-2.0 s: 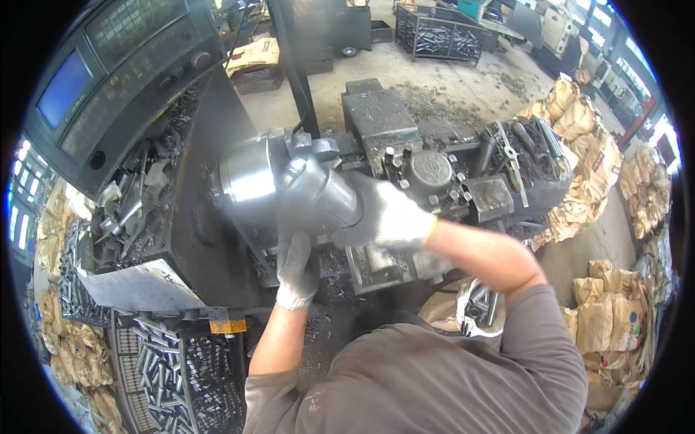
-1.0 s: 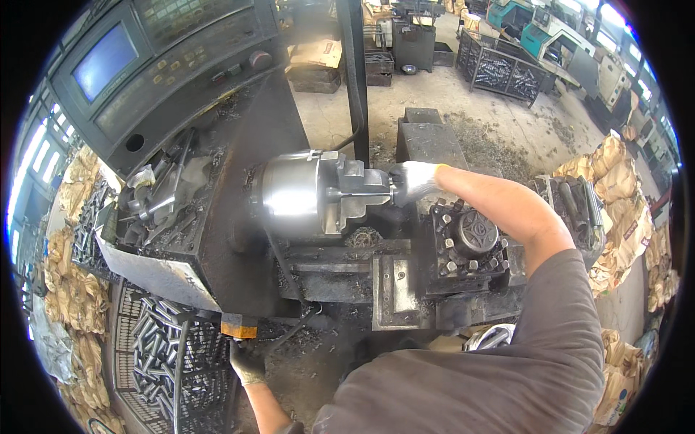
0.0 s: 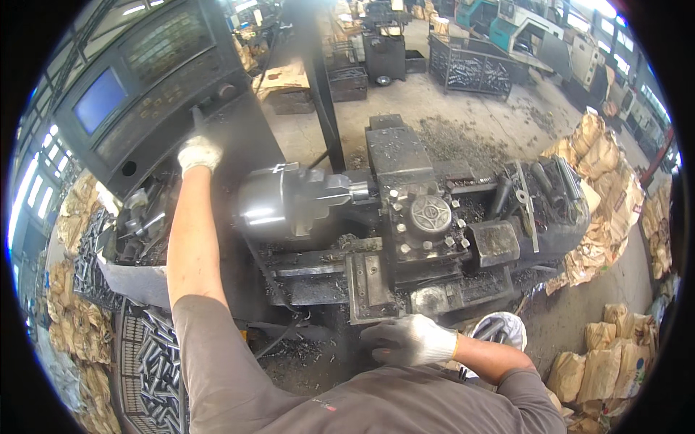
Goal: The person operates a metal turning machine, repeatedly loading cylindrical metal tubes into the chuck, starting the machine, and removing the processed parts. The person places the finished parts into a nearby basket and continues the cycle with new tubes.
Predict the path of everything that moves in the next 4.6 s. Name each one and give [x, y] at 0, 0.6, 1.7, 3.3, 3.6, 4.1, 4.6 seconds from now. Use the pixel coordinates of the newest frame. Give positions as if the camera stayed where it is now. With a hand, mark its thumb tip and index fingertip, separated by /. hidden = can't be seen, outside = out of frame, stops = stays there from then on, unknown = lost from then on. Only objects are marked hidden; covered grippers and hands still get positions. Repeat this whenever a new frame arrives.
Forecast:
steel tube with flared end: hidden hidden hidden [168, 425] outside hidden hidden
steel tube with flared end: hidden hidden hidden [160, 413] outside outside hidden
left hand: [215, 133]/[194, 107] outside outside outside outside unknown
right hand: [378, 354]/[364, 334] [306, 433]/[293, 427] outside [167, 422]/[167, 417] outside outside unknown

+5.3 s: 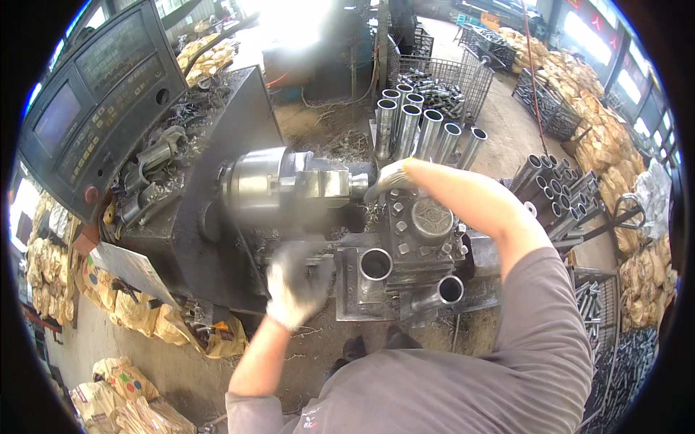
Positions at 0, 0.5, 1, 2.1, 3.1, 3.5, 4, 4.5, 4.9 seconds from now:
steel tube with flared end: [357, 186] [357, 186] [357, 179] [335, 314] [433, 297] [439, 297] stops
steel tube with flared end: [433, 297] [433, 297] [433, 297] [433, 297] [355, 333] [304, 327] [324, 298] [372, 173] [354, 186]
split steel sleeve half: hidden hidden [335, 183] [331, 307] [333, 332] [295, 325] [315, 292] [369, 182] [338, 193]
split steel sleeve half: hidden hidden hidden [349, 307] [361, 300] [351, 299] [325, 289] [368, 169] [339, 180]
left hand: [329, 266]/[324, 241] [286, 191]/[285, 153] [282, 185]/[270, 149] [339, 303]/[335, 295] [336, 321]/[332, 302] [267, 303]/[304, 303] [278, 283]/[307, 264] [295, 290]/[297, 285] [214, 344]/[227, 343]
right hand: [367, 201]/[375, 192] [383, 94]/[391, 76] [374, 201]/[368, 197] [347, 345]/[352, 336] [409, 306]/[422, 286] [360, 320]/[364, 308] [315, 324]/[331, 300] [402, 179]/[387, 160] [367, 209]/[361, 187]

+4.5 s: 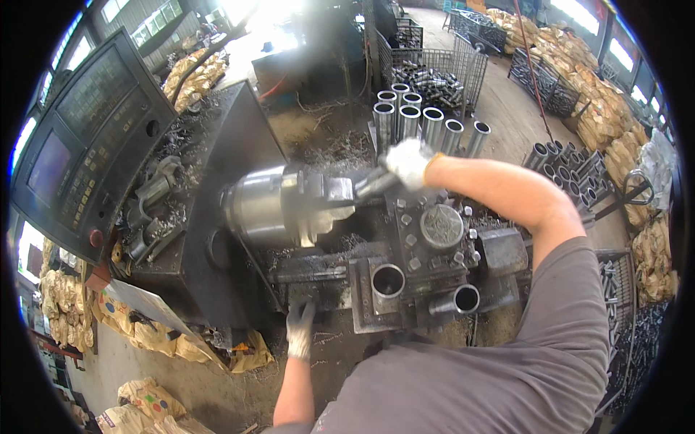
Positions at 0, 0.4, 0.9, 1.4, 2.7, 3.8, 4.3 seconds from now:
steel tube with flared end: [453, 302] [453, 302] [453, 302] [453, 302] [443, 378] hidden hidden
steel tube with flared end: [377, 181] [361, 196] [358, 194] [363, 204] [363, 204] hidden hidden
steel tube with flared end: [387, 289] [387, 289] [387, 289] [387, 289] [441, 301] hidden hidden
split steel sleeve half: [376, 188] [345, 202] [344, 200] hidden hidden hidden hidden
split steel sleeve half: [372, 176] [345, 190] [342, 190] hidden hidden hidden hidden
left hand: [312, 303]/[313, 297] [237, 361]/[250, 359] [226, 351]/[234, 356] [141, 246]/[121, 229] [437, 327]/[413, 306] outside outside
right hand: [408, 183]/[391, 165] [376, 218]/[367, 195] [368, 203]/[366, 181] [507, 208]/[502, 191] [435, 390]/[432, 375] unknown

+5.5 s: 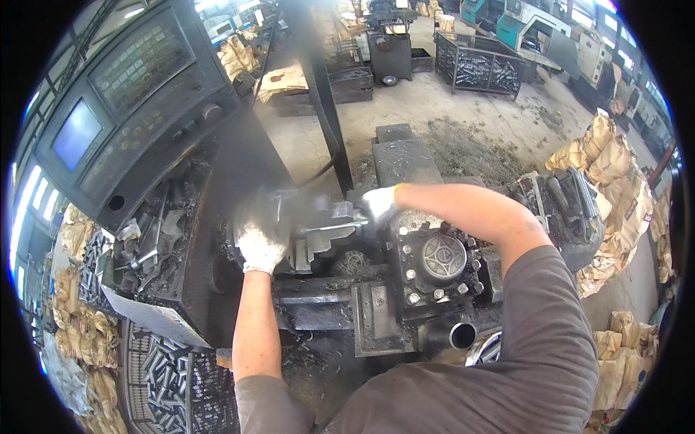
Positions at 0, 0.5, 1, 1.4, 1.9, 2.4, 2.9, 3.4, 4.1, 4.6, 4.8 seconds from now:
steel tube with flared end: [353, 213] [424, 187] [344, 314] [392, 338] [498, 369] hidden hidden hidden hidden hidden hidden
steel tube with flared end: [448, 335] [448, 335] [448, 335] [448, 335] [448, 335] [348, 369] [349, 311] [381, 214] [353, 221] [363, 223] [363, 223]
split steel sleeve half: [339, 210] [431, 186] [366, 316] [367, 349] [359, 359] [337, 364] [332, 306] [378, 221] [336, 233] [307, 262] [307, 262]
split steel sleeve half: hidden hidden hidden hidden [380, 323] [379, 328] [349, 299] [375, 209] [335, 219] [305, 248] [305, 248]
left hand: [284, 218]/[264, 187] [282, 225]/[266, 197] [364, 323]/[361, 291] [348, 324]/[368, 320] [336, 329]/[374, 332] [339, 330]/[360, 335] [319, 301]/[338, 284] [372, 276]/[369, 265] [229, 374]/[240, 377] [217, 375]/[214, 371] [201, 321]/[192, 305]
right hand: [375, 233]/[368, 221] [433, 209]/[432, 183] [372, 335]/[384, 284] [406, 375]/[408, 367] [489, 365]/[499, 348] [382, 347]/[388, 325] [334, 331]/[349, 299] [406, 208]/[401, 198] [374, 237]/[373, 224] [379, 249]/[374, 218] [380, 362]/[366, 340]

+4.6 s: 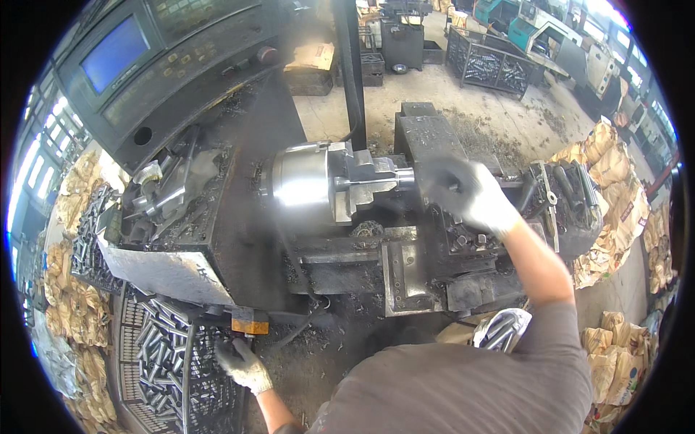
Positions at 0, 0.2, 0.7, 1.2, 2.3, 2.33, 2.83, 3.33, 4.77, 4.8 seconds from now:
left hand: [231, 340]/[226, 335] [235, 263]/[228, 243] [273, 119]/[248, 101] [322, 430]/[304, 406] outside outside outside unknown
right hand: [431, 194]/[425, 166] [437, 301]/[427, 275] [439, 335]/[428, 316] [336, 410]/[334, 404] unknown

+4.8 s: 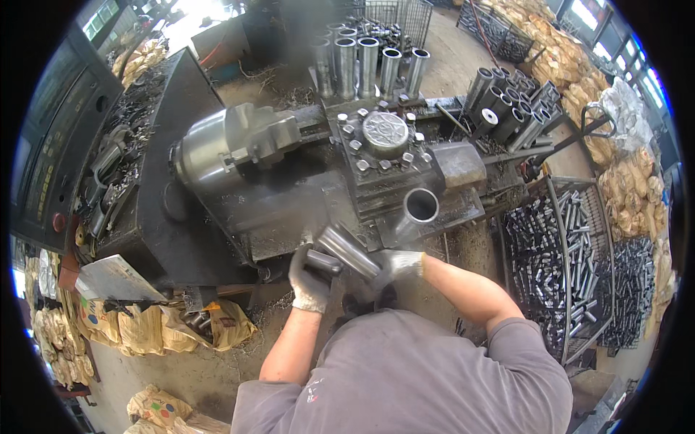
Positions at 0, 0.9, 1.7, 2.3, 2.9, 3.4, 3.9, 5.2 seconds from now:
steel tube with flared end: [350, 252] [418, 212] [418, 212] [418, 212] [418, 212] [418, 212] [418, 212] outside
steel tube with flared end: [412, 217] [325, 287] [303, 206] [308, 127] [307, 126] [310, 120] [310, 120] hidden
split steel sleeve half: [324, 261] [315, 285] [306, 227] [288, 138] [288, 140] hidden hidden hidden
split steel sleeve half: [353, 239] [340, 240] [322, 209] [286, 126] [285, 126] hidden hidden hidden
left hand: [304, 245]/[322, 238] [330, 284]/[328, 265] [294, 210]/[316, 201] [253, 297]/[259, 294] [202, 323]/[211, 326] [113, 238]/[91, 232] [204, 250]/[193, 235] [474, 406]/[472, 400]
right hand: [365, 285]/[363, 276] [406, 249]/[405, 235] [314, 247]/[314, 207] [330, 145]/[328, 132] [312, 140]/[308, 124] [424, 121]/[409, 96] [490, 209]/[486, 183] outside

